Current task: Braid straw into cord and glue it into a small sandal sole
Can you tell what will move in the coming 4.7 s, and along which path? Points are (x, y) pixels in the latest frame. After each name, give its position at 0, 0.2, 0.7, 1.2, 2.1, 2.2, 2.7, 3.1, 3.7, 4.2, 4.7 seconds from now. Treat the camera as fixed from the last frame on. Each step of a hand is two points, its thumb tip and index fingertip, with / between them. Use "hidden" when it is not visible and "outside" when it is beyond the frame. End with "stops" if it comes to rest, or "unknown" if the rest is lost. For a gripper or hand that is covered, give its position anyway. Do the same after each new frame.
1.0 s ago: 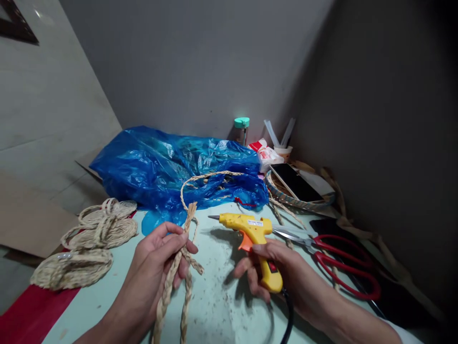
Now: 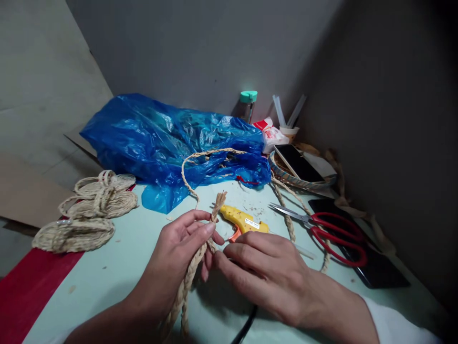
braided straw cord: (198, 256) (209, 253) (223, 231) (227, 229) (236, 231) (235, 232) (238, 236) (229, 235) (227, 242) (218, 235) (203, 251)
left hand: (219, 221)/(216, 221) (219, 223)/(220, 231) (226, 234)/(223, 230) (227, 234)/(225, 231) (233, 237)/(230, 238) (233, 241)/(230, 239) (240, 239)/(238, 237) (237, 235)/(234, 235) unknown
right hand: (234, 273)/(216, 261) (245, 241)/(239, 239) (248, 229)/(250, 228) (249, 228)/(248, 228) (250, 225)/(244, 217) (250, 226)/(245, 222) (244, 238)/(242, 232) (246, 245)/(244, 224) (248, 245)/(251, 250) (258, 238)/(252, 203) (320, 230)/(323, 230)

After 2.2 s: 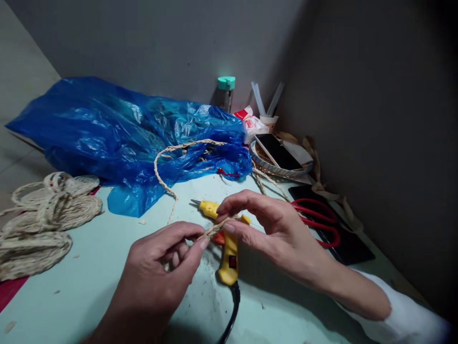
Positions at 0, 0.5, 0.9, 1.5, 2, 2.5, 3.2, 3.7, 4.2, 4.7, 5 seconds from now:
braided straw cord: (211, 231) (215, 235) (204, 236) (199, 246) (193, 236) (173, 259) (168, 264) (165, 279) (172, 268) (177, 259) (179, 266)
red-handled scissors: (306, 215) (306, 215) (306, 215) (306, 215) (306, 215) (295, 210) (249, 235) (239, 247) (249, 243) (277, 187) (269, 195)
left hand: (210, 241)/(207, 239) (217, 238)/(217, 235) (213, 235)/(211, 235) unknown
right hand: (225, 223)/(220, 219) (220, 237)/(217, 231) (222, 245)/(219, 222) (224, 245)/(227, 251) (232, 238)/(227, 197) (298, 217)/(301, 217) (230, 262)/(234, 218) (226, 273)/(230, 242) (251, 252)/(249, 255) (278, 195)/(273, 190) (256, 201)/(250, 196)

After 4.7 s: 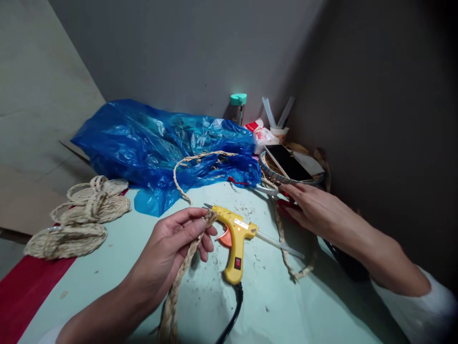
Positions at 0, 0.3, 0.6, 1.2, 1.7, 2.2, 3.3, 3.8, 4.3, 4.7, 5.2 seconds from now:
braided straw cord: (191, 252) (193, 257) (200, 263) (201, 266) (200, 266) (200, 265) (217, 235) (222, 241) (216, 249) (206, 259) (202, 272)
red-handled scissors: (285, 197) (275, 204) stops
left hand: (210, 220)/(209, 217) (216, 224)/(214, 226) (223, 235)/(222, 236) (225, 241)/(225, 241) (225, 242)/(223, 240) (227, 243)/(228, 244) (221, 234)/(225, 238) (212, 241)/(221, 246) (210, 243)/(216, 261) (216, 236)/(225, 239) (225, 242)/(233, 248)
right hand: (285, 204)/(281, 199) (262, 209)/(257, 204) (227, 236)/(223, 235) (229, 246)/(226, 244) (229, 242)/(225, 243) (233, 241)/(227, 245) (239, 246)/(236, 243) (242, 260)/(237, 256) (238, 297)/(222, 288) (229, 296)/(213, 292) (226, 278)/(216, 273)

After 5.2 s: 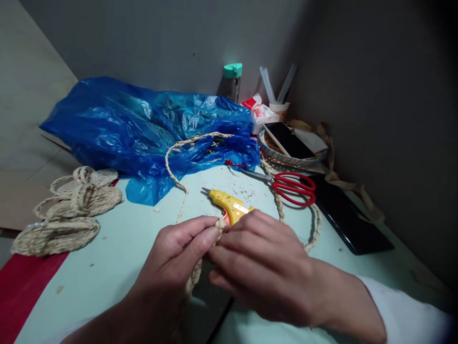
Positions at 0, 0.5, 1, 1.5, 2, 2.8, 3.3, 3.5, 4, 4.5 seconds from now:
braided straw cord: (200, 260) (211, 255) (224, 241) (227, 240) (231, 238) (228, 234) (224, 242) (226, 243) (225, 237) (228, 240)
left hand: (225, 227)/(233, 232) (228, 226)/(231, 269) (237, 239)/(235, 263) (217, 243)/(233, 247) (231, 242)/(239, 257) (226, 235)/(219, 270) (225, 237)/(214, 272) (229, 239)/(213, 273) (226, 245)/(234, 256) (222, 245)/(225, 273)
right hand: (226, 265)/(216, 259) (227, 239)/(216, 227) (232, 234)/(229, 232) (228, 256)/(234, 252) (233, 244)/(244, 258) (235, 244)/(227, 235) (238, 250)/(234, 243) (238, 249)/(238, 248) (235, 238)/(236, 236) (237, 241)/(234, 239)

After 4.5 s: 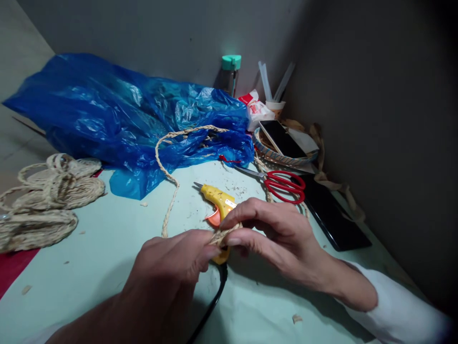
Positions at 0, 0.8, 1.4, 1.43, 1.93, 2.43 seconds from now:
yellow hot glue gun: (225, 205) (225, 205) (224, 210) (225, 208) (224, 208) (234, 179)
braided straw cord: (218, 237) (185, 249) (148, 216) (148, 216) (142, 215) (143, 213)
left hand: (212, 242)/(214, 270) (205, 217)/(205, 228) (161, 182)/(163, 191) (161, 182)/(162, 190) (156, 177)/(157, 189) (152, 174)/(157, 186)
right hand: (227, 238)/(224, 236) (242, 186)/(229, 188) (224, 230)/(220, 220) (219, 236)/(213, 223) (213, 235)/(220, 253) (232, 212)/(242, 196)

